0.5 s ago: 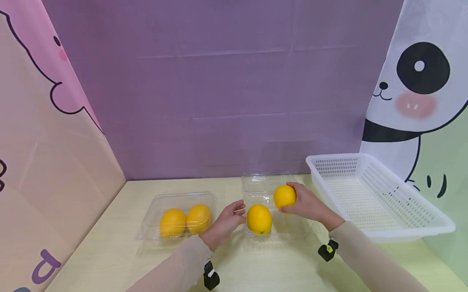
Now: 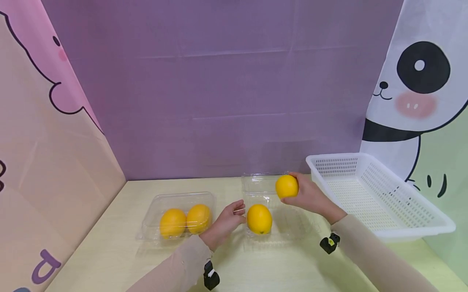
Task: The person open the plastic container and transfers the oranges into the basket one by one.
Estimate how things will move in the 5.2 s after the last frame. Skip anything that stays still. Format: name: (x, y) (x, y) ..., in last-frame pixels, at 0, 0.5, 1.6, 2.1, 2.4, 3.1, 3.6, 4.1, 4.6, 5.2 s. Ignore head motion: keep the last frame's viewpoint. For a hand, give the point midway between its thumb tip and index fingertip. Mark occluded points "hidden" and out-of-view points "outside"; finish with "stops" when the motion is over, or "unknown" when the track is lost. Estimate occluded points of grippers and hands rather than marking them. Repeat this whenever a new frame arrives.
orange: (287, 187) (292, 180) (307, 165) (320, 160) (323, 160) (327, 159) (332, 160) (335, 166) (336, 170) (360, 221)
right hand: (278, 185) (282, 179) (298, 166) (309, 160) (313, 159) (317, 158) (322, 160) (324, 165) stops

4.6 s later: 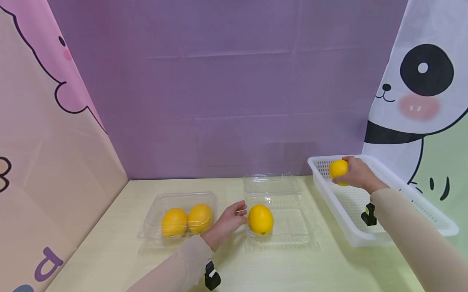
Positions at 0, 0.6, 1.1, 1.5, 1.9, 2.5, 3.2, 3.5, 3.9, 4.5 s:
orange: (339, 171) (361, 222) stops
right hand: (328, 169) (327, 170) (325, 168) (322, 165) (317, 165) (307, 164) (299, 165) (296, 165) (293, 166) (282, 172)

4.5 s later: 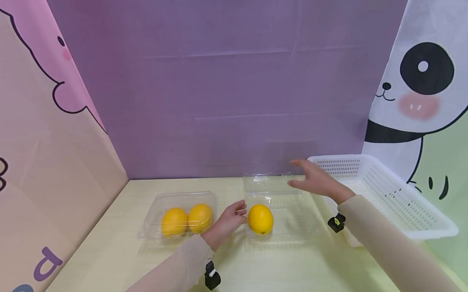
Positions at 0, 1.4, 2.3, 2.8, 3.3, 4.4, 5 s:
right hand: (282, 171) (267, 194) (256, 207) (251, 212) (250, 214) stops

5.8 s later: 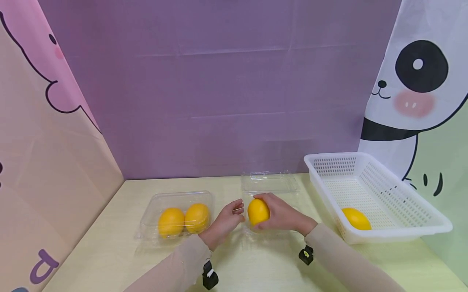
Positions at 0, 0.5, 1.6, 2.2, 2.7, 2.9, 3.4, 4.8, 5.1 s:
orange: (259, 212) (261, 209) (266, 200) (271, 196) (275, 192) (277, 190) (283, 185) (301, 170) (305, 167)
right hand: (248, 210) (250, 206) (255, 198) (260, 195) (264, 190) (265, 189) (270, 185) (289, 170) (293, 168)

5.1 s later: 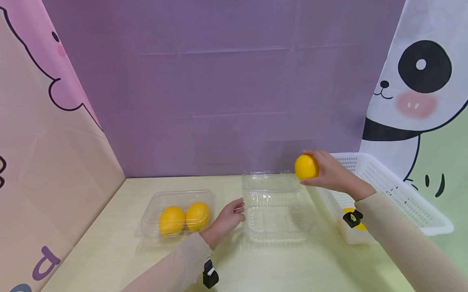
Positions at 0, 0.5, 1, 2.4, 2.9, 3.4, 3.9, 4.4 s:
orange: (306, 167) (311, 165) (316, 166) (330, 168) (333, 167) (334, 169) (335, 177) hidden
right hand: (294, 167) (299, 166) (304, 167) (317, 167) (320, 167) stops

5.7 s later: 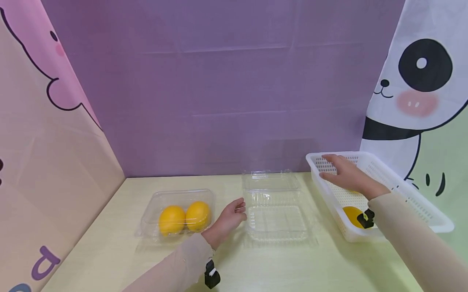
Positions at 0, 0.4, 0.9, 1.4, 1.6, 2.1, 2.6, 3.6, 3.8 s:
right hand: (311, 165) (307, 165) (299, 167) (292, 172) (291, 174) (286, 179) (277, 185) (265, 190) (263, 190)

